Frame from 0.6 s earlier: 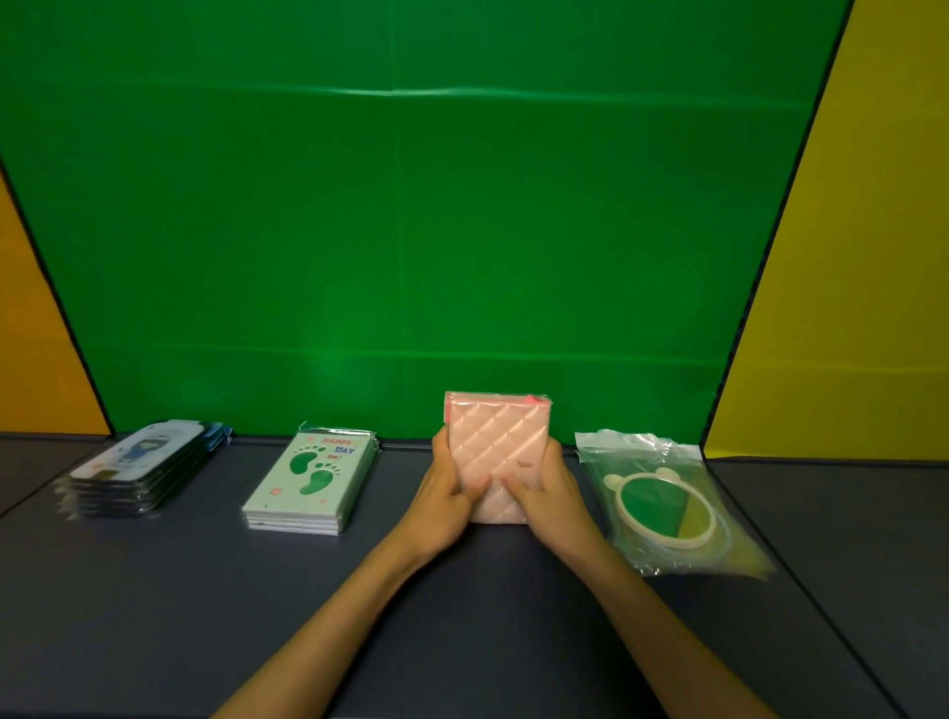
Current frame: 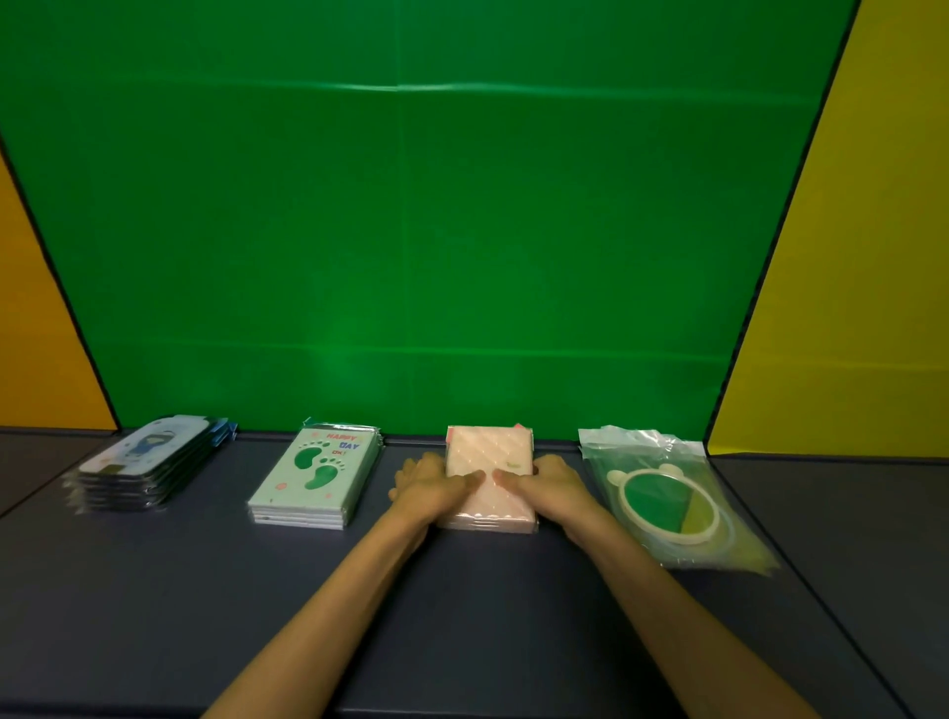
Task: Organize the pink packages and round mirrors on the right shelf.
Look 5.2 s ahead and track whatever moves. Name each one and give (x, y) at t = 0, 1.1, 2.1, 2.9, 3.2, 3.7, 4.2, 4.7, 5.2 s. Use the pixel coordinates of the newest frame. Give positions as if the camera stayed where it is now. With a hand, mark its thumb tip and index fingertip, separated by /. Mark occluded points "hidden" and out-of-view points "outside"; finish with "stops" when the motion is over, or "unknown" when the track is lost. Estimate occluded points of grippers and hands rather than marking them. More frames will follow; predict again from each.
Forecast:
stack of bagged round bear-ear mirrors: (667, 501) (667, 501) (674, 505) (671, 502) (659, 484) (661, 457) (667, 471) stops
left hand: (486, 472)/(454, 480) (451, 523)/(451, 482) (651, 488)/(622, 454) (664, 510)/(653, 515) (653, 502)/(636, 486) (643, 493)/(602, 430) (675, 487)/(638, 440) (675, 454)/(642, 426) (677, 485)/(654, 441)
right hand: (494, 474)/(508, 480) (504, 538)/(516, 493) (696, 492)/(691, 464) (698, 520)/(692, 518) (683, 497)/(690, 470) (681, 492)/(714, 415) (692, 469)/(693, 437) (696, 445)/(688, 425) (686, 470)/(685, 441)

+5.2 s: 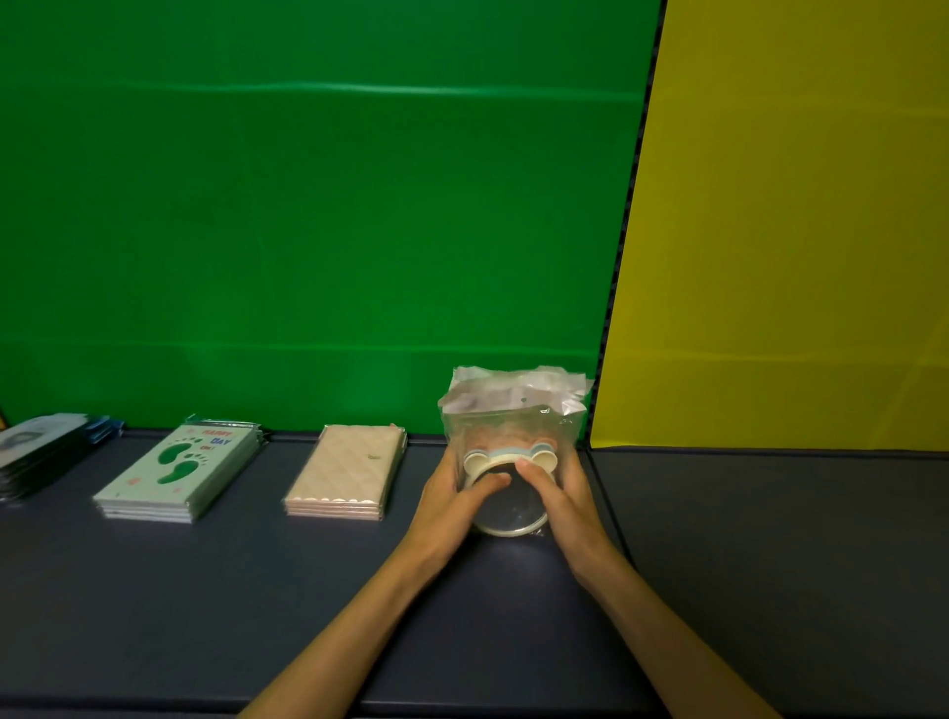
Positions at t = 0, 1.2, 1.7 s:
left hand: (507, 476)/(495, 433) (482, 474)/(452, 466) (482, 486)/(463, 467)
right hand: (518, 461)/(529, 433) (520, 474)/(541, 489) (523, 494)/(537, 502)

